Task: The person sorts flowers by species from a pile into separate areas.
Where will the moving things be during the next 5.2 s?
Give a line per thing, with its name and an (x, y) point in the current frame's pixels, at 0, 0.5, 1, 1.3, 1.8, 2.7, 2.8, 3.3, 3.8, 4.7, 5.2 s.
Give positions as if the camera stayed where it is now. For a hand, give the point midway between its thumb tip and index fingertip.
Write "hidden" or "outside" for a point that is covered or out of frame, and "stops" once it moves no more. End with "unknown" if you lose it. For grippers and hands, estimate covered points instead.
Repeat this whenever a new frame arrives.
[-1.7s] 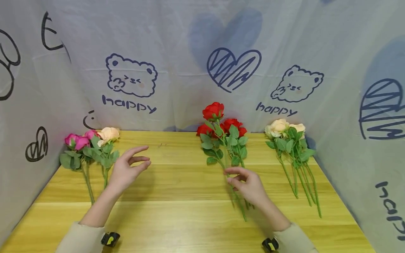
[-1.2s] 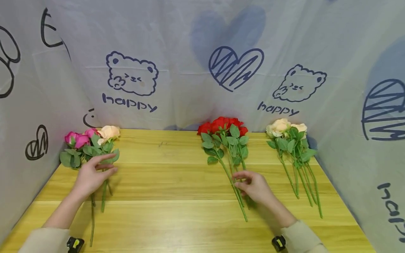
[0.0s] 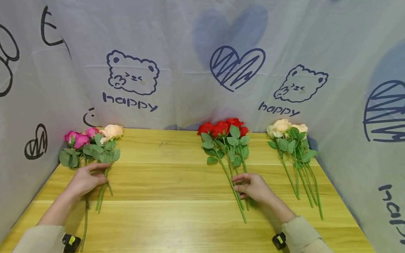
peach rose: (109, 153) (110, 152) (109, 143) (117, 134) (155, 124) (195, 126) (196, 127) (199, 128) (216, 125) (274, 136) (281, 146)
left hand: (112, 170) (111, 169) (114, 162) (124, 155) (160, 150) (197, 150) (199, 151) (202, 151) (189, 151) (121, 157) (110, 166)
right hand: (230, 180) (229, 181) (234, 177) (234, 168) (216, 166) (198, 173) (199, 174) (202, 174) (217, 172) (269, 176) (283, 183)

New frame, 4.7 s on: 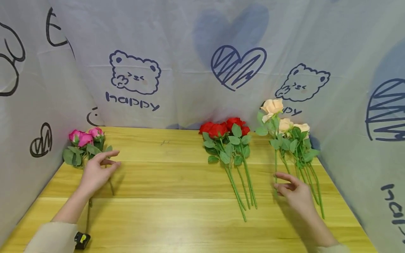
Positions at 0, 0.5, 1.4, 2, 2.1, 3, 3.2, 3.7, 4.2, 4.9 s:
peach rose: (275, 135) (282, 145) (279, 147) stops
small pink rose with short leafy stem: (102, 150) (102, 152) (113, 150) (116, 149) (116, 147) (140, 125) (155, 123) (187, 125) (198, 127) (195, 126)
left hand: (123, 155) (113, 165) (113, 169) (114, 168) (114, 166) (149, 149) (161, 149) (189, 152) (199, 155) (190, 152)
right hand: (270, 176) (284, 182) (284, 182) (283, 181) (283, 182) (252, 159) (236, 160) (206, 168) (198, 173) (195, 168)

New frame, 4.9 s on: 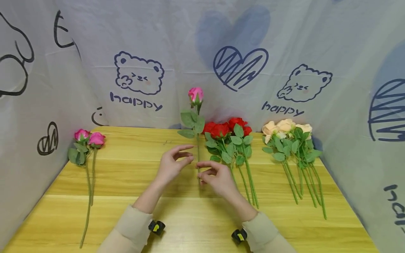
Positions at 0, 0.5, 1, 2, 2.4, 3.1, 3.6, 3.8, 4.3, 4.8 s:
small pink rose with short leafy stem: (197, 125) (187, 131) (177, 144) stops
pink rose with leafless stem: (94, 162) (94, 162) (94, 162) (93, 159) (96, 158) (97, 154) (112, 138) (123, 132) (157, 125) (172, 125)
left hand: (192, 151) (149, 151) (115, 157) (101, 167) (102, 166) (105, 163) (122, 148) (133, 143) (164, 138) (178, 137)
right hand: (197, 167) (189, 168) (184, 175) (182, 176) (183, 175) (186, 168) (197, 155) (197, 153) (185, 154) (178, 157)

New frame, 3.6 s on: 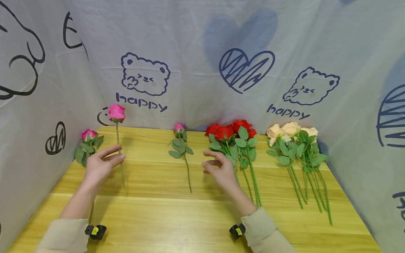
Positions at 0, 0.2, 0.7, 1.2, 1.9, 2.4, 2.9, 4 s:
pink rose with leafless stem: (118, 138) (130, 133) (163, 127) (178, 127) (181, 130) (184, 130) (186, 144) (187, 151)
left hand: (126, 149) (138, 143) (169, 139) (183, 138) (186, 142) (174, 140) (138, 148) (102, 169)
right hand: (202, 157) (202, 155) (190, 155) (183, 159) (184, 161) (185, 159) (189, 165) (187, 172)

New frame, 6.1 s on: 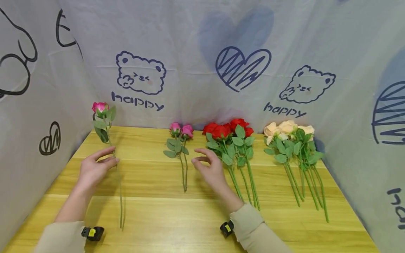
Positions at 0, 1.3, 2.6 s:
pink rose with long leafy stem: (110, 141) (173, 131) (182, 150)
left hand: (122, 151) (179, 145) (184, 162)
right hand: (192, 154) (179, 169) (182, 185)

